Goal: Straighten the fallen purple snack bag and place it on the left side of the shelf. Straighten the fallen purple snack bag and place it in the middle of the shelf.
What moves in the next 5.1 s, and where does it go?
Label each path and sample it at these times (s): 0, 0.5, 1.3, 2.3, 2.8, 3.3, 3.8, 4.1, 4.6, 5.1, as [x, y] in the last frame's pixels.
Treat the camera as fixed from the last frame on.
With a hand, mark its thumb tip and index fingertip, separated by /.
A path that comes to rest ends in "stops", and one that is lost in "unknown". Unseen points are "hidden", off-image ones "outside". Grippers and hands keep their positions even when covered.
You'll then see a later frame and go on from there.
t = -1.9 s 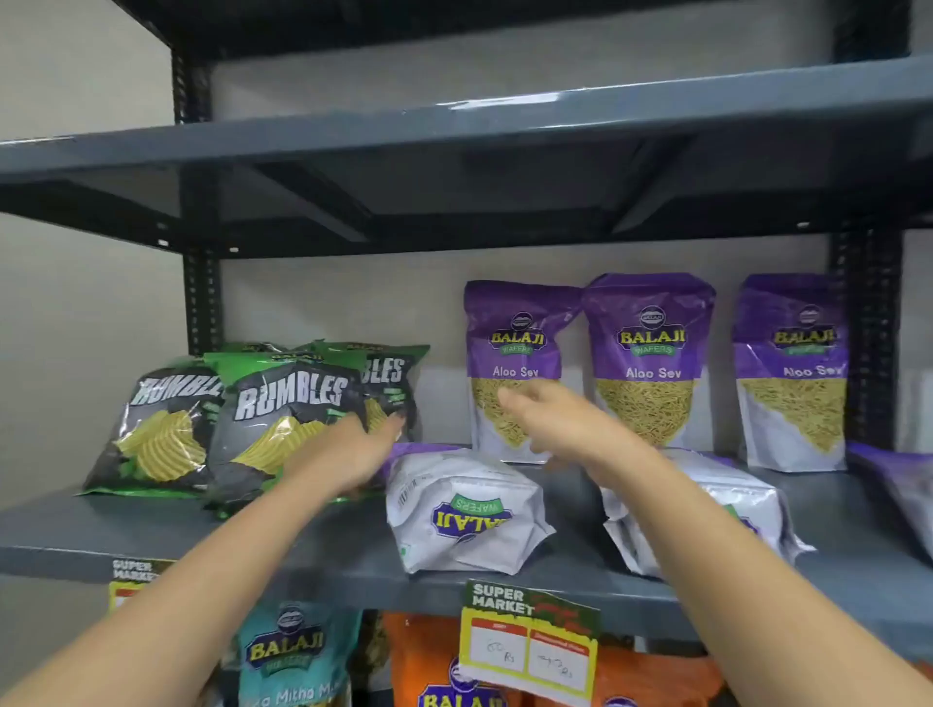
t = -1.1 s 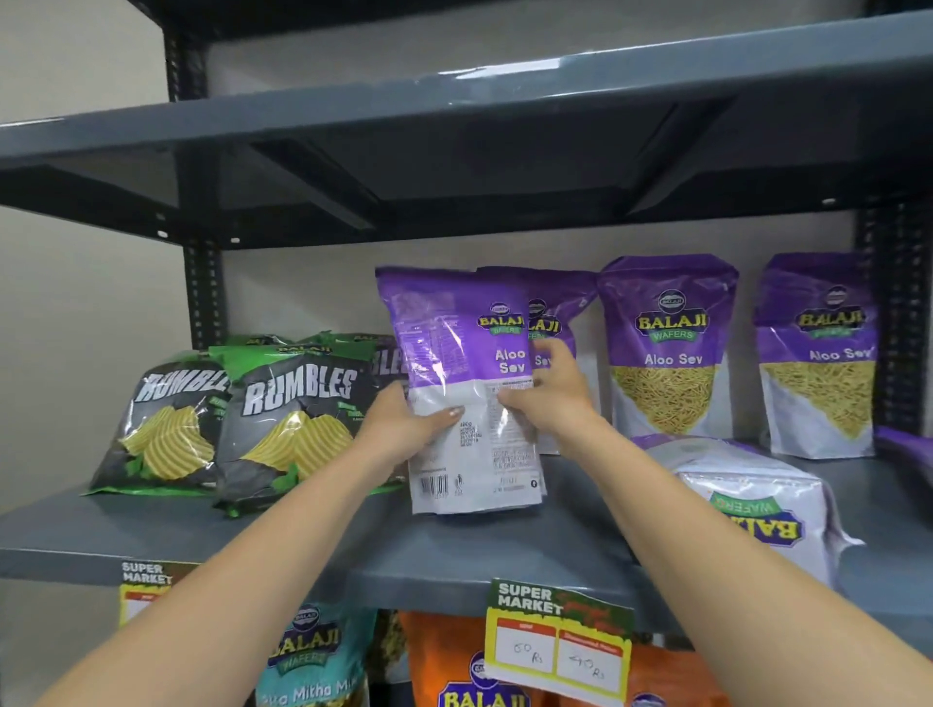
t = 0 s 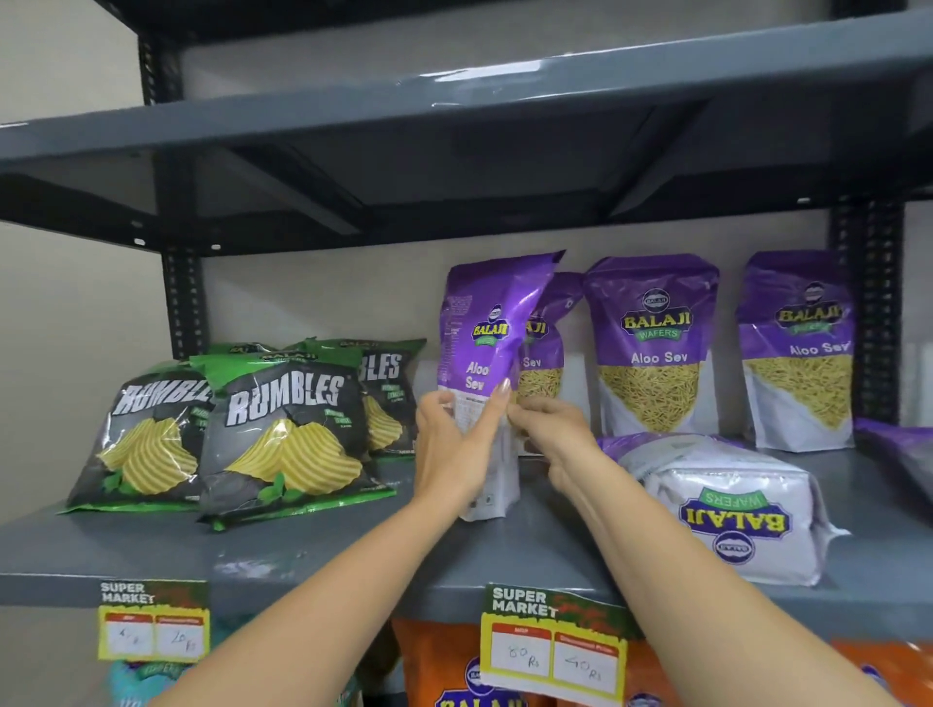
purple Balaji Aloo Sev bag: [485, 379] [474, 384] [473, 382] [436, 395] stops
purple Balaji Aloo Sev bag: [722, 499] [722, 499] [722, 499] [722, 499] [720, 501] [712, 468] [675, 369] [680, 366] [683, 372] [688, 375]
left hand: [504, 388]/[463, 397] [455, 403]/[452, 414] [456, 413]/[448, 400] [430, 439]/[337, 369] [676, 417]/[644, 457] [713, 436]/[637, 419] [683, 434]/[569, 348] [703, 426]/[600, 368] [774, 410]/[661, 404] [688, 434]/[665, 409]
right hand: [505, 409]/[507, 403] [536, 377]/[532, 374] [506, 337]/[504, 344] [573, 307]/[564, 332] [720, 434]/[744, 474] [722, 415]/[744, 396] [702, 393]/[749, 326] [785, 355]/[736, 381] [713, 425]/[710, 421] [730, 363]/[711, 352]

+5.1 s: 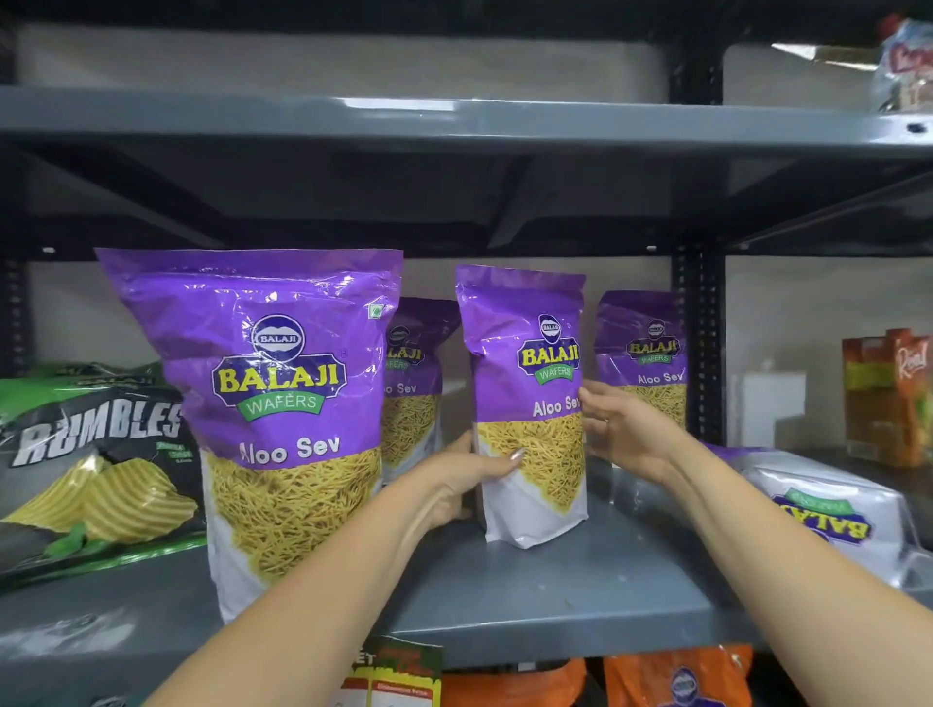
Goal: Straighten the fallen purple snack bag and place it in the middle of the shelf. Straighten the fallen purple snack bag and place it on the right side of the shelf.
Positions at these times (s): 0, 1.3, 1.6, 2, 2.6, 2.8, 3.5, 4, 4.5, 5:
purple Balaji Aloo Sev bag: [816, 510] [816, 510] [816, 510] [816, 510] [808, 515] [803, 493] [715, 395] [709, 396] [733, 395] [707, 394]
left hand: [530, 461]/[516, 437] [526, 496]/[482, 446] [529, 504]/[470, 439] [727, 561]/[700, 458] [751, 466]/[743, 463] [757, 466]/[752, 453] [712, 490]/[661, 394] [744, 485]/[733, 426] [788, 493]/[700, 434] [711, 450]/[665, 418]
right hand: [571, 393]/[559, 382] [557, 511]/[553, 457] [557, 524]/[554, 464] [753, 392]/[757, 378] [805, 457]/[828, 475] [823, 434]/[885, 411] [756, 427]/[806, 362] [821, 396]/[765, 415] [766, 428]/[752, 415] [775, 374]/[745, 392]

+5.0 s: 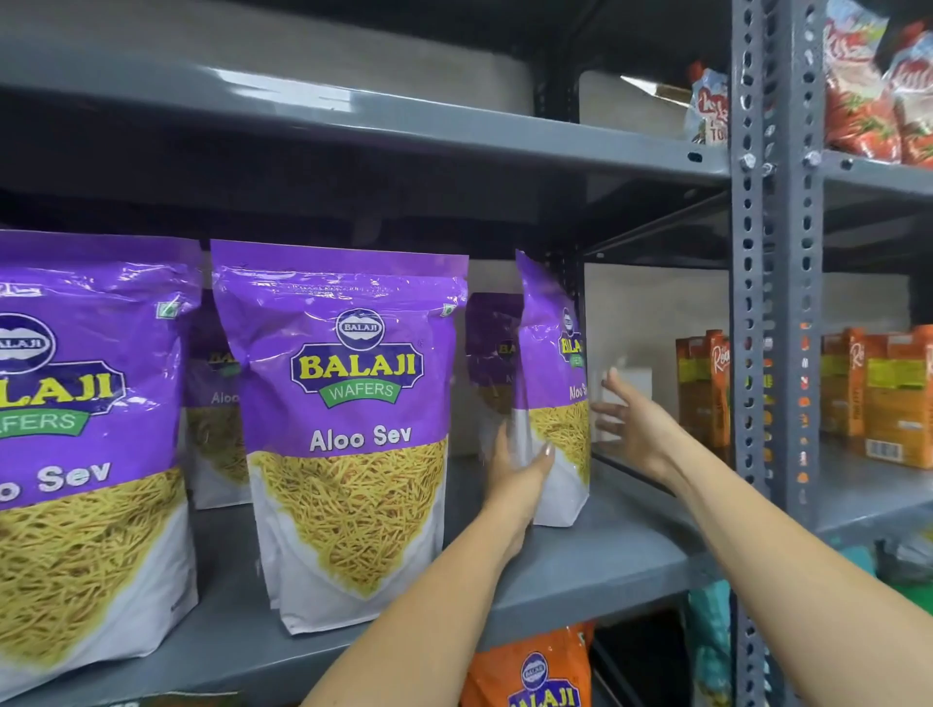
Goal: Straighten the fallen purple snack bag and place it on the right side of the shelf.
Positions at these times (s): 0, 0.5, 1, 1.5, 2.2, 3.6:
purple Balaji Aloo Sev bag: [76, 459] [76, 459] [76, 459] [76, 459] [76, 459] [125, 441]
purple Balaji Aloo Sev bag: [554, 391] [549, 394] [561, 390] [585, 405] stops
left hand: [552, 444]/[518, 415] [484, 446]/[505, 441] [594, 436]/[513, 430] [613, 461]/[539, 452] [413, 538]/[351, 453] outside
right hand: [606, 371]/[585, 388] [582, 401]/[588, 398] [609, 334]/[613, 338] [647, 303]/[652, 311] [648, 442]/[669, 391] [47, 539]/[186, 427]

